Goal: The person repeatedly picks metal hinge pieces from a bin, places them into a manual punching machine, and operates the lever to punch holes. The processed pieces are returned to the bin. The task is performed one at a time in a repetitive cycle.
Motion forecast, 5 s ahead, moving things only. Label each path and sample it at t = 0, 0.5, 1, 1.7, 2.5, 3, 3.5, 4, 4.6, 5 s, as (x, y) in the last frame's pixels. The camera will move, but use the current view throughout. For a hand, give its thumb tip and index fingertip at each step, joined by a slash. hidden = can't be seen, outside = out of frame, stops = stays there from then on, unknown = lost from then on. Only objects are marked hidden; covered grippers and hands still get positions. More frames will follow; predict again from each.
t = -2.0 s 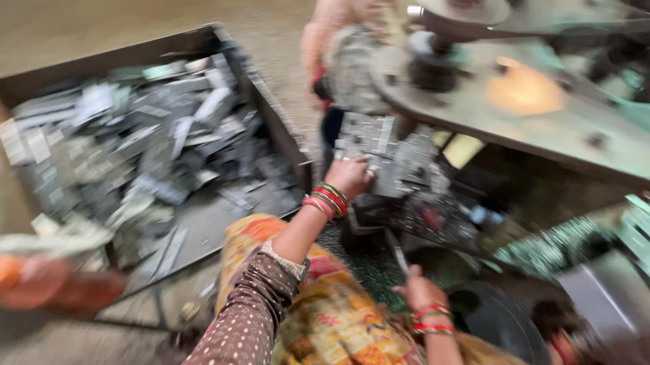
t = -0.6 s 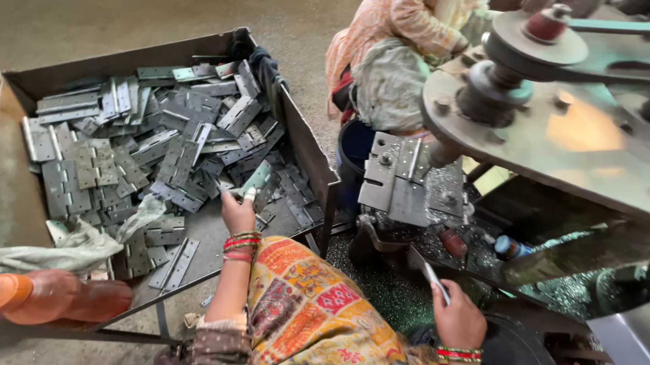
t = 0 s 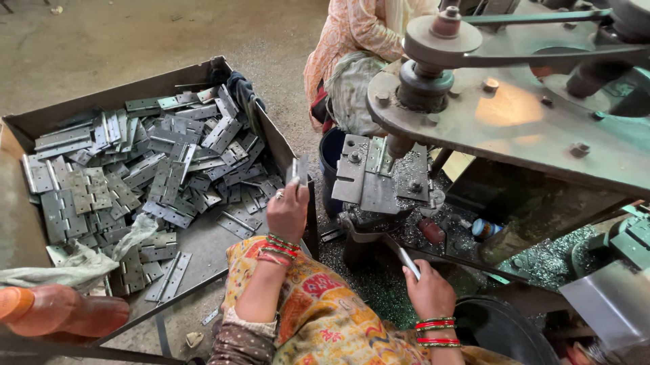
metal machine lever: (404, 258) (400, 251) (399, 252) (399, 254) (399, 259) (394, 262) (391, 268) (390, 268) (396, 268) (403, 253)
steel hinge: (298, 174) (377, 202) (378, 190) (375, 183) (374, 180) (373, 171) (375, 165) (377, 159) (382, 152) (383, 158)
left hand: (301, 192)/(301, 190) (377, 225)/(378, 221) (378, 215)/(380, 207) (372, 211)/(364, 203) (369, 209)/(366, 205) (367, 199)/(363, 193) (370, 197)/(366, 193) (370, 185)/(369, 182) (373, 173)/(371, 173) (374, 184)/(371, 185)
right hand: (407, 267)/(417, 264) (404, 268)/(414, 263) (402, 269)/(413, 263) (400, 269)/(411, 262) (398, 290)/(419, 285) (393, 293)/(414, 285) (383, 310)/(410, 281) (383, 310)/(407, 286) (388, 313)/(413, 282) (401, 280)/(421, 279)

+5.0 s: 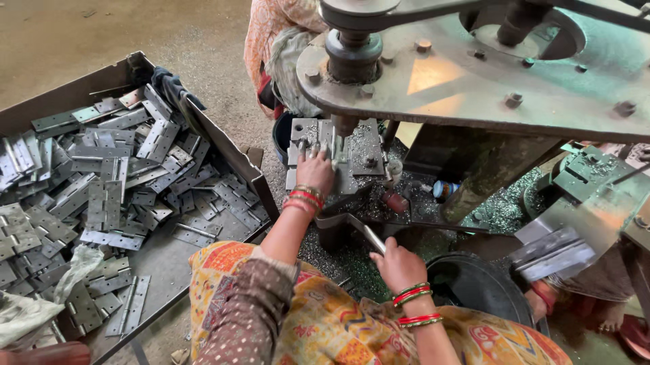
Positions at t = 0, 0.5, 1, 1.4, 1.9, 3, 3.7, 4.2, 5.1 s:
metal machine lever: (370, 234) (367, 234) (367, 234) (368, 235) (364, 252) (365, 238) (361, 244) (370, 232) (395, 237)
steel hinge: (333, 141) (344, 184) (313, 164) (337, 175) (330, 169) (332, 147) (328, 133) stops
left hand: (329, 170)/(327, 171) (331, 192)/(328, 184) (311, 175)/(302, 158) (345, 196)/(330, 181) (336, 186)/(325, 174) (333, 171)/(329, 169) (325, 157)/(325, 156) (301, 189)/(298, 183) (196, 154)/(188, 147)
right hand: (372, 261)/(391, 255) (370, 252)/(386, 248) (369, 253)/(385, 252) (371, 254)/(387, 253) (368, 288)/(385, 264) (371, 275)/(387, 258) (364, 288)/(382, 258) (375, 252)/(388, 241) (406, 237)/(413, 239)

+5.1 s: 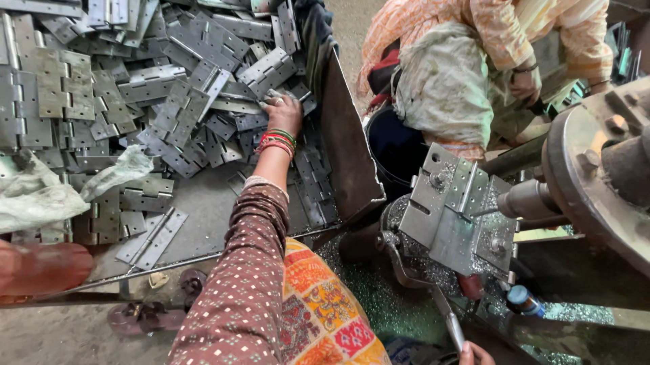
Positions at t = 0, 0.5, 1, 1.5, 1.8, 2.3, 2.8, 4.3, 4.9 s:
metal machine lever: (449, 317) (437, 310) (447, 328) (449, 326) (450, 326) (447, 324) (448, 325) (422, 318) (419, 319)
steel hinge: (466, 190) (466, 190) (466, 190) (466, 190) (466, 190) (466, 190) (466, 190) (473, 178) hidden
steel hinge: (281, 99) (252, 133) (372, 241) (459, 273) (481, 274) (457, 253) (458, 238) (462, 231) (460, 218)
left hand: (292, 106)/(287, 93) (256, 157)/(251, 148) (332, 237)/(335, 226) (434, 295)/(428, 262) (463, 295)/(468, 264) (444, 273)/(445, 253) (455, 272)/(442, 244) (445, 262)/(435, 247) (442, 244)/(439, 225)
right hand: (464, 328)/(467, 331) (449, 338)/(455, 332) (449, 345)/(456, 340) (447, 344)/(457, 340) (446, 346)/(457, 343) (444, 348)/(456, 342) (443, 347)/(455, 344) (412, 355)/(433, 347) (404, 361)/(430, 351)

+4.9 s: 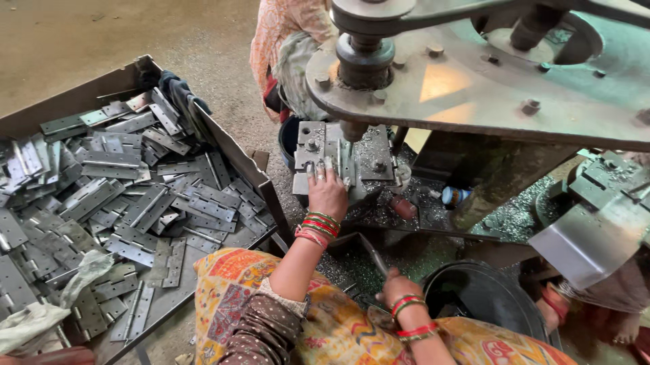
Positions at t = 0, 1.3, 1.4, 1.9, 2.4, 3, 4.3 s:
metal machine lever: (374, 255) (373, 246) (372, 242) (373, 246) (374, 254) (378, 236) (375, 239)
steel hinge: (339, 161) (339, 151) (339, 152) (340, 146) (341, 137) (356, 187) (340, 185)
left hand: (338, 186)/(330, 175) (339, 175)/(335, 174) (339, 176)/(334, 175) (339, 171)/(333, 169) (341, 155)/(337, 157) (346, 208)/(347, 197) (343, 211)/(331, 190)
right hand: (377, 294)/(395, 275) (373, 280)/(394, 264) (374, 276)/(394, 262) (377, 280)/(394, 265) (377, 295)/(394, 271) (383, 257)/(396, 254) (378, 259)/(394, 258)

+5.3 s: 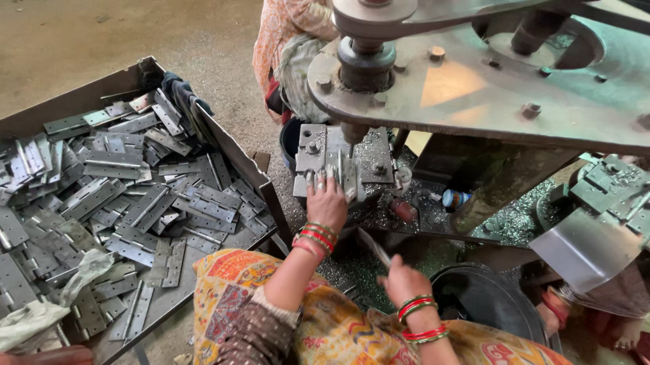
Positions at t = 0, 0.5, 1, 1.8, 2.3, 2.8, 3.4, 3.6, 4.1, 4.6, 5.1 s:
metal machine lever: (376, 249) (375, 254) (373, 254) (374, 251) (375, 237) stops
steel hinge: (340, 172) (340, 158) (343, 147) (340, 135) stops
left hand: (340, 196)/(333, 183) (339, 184)/(334, 177) (341, 176)/(339, 168) (337, 168)/(335, 167) (223, 185)/(209, 170) (229, 185)/(234, 179) (207, 201)/(211, 202) (225, 209)/(220, 206) (239, 200)/(237, 186) (236, 207)/(239, 197) (237, 204)/(241, 199)
right hand: (380, 281)/(399, 269) (375, 291)/(394, 271) (372, 299)/(393, 275) (377, 290)/(394, 269) (379, 249)/(392, 243) stops

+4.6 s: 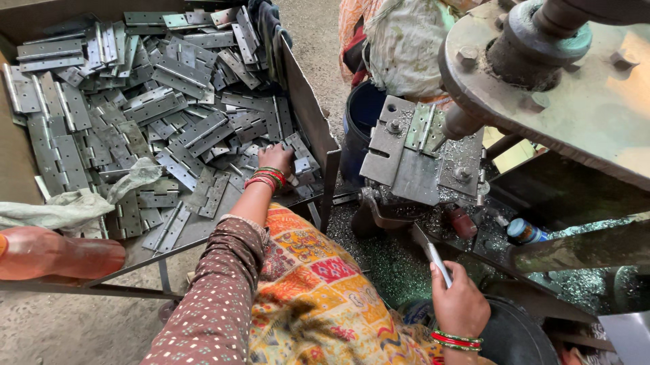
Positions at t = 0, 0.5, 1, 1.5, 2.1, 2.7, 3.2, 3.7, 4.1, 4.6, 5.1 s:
metal machine lever: (432, 252) (436, 252) (434, 252) (428, 254) (430, 253) (424, 252) (417, 261) (411, 266) (418, 259) (423, 253) (414, 263)
steel hinge: hidden (289, 168) (278, 158) (302, 147) (414, 181) (419, 172) (415, 167) (421, 157) (424, 148) (421, 141) (427, 133)
left hand: (285, 167)/(290, 157) (286, 164)/(292, 160) (286, 161)/(292, 156) (296, 156)/(295, 142) (413, 212)/(391, 183) (422, 197)/(409, 182) (406, 197)/(400, 187) (410, 187)/(404, 174) (412, 174)/(408, 170) (406, 166)/(403, 167) (411, 159)/(408, 159)
right hand: (436, 265)/(448, 265) (439, 265)/(451, 266) (437, 265)/(448, 265) (432, 266)/(441, 268) (427, 275)/(443, 271) (422, 283)/(441, 277) (411, 293)/(435, 287) (399, 310)/(427, 290) (409, 298)/(436, 287) (417, 293)/(442, 286) (404, 305)/(431, 289)

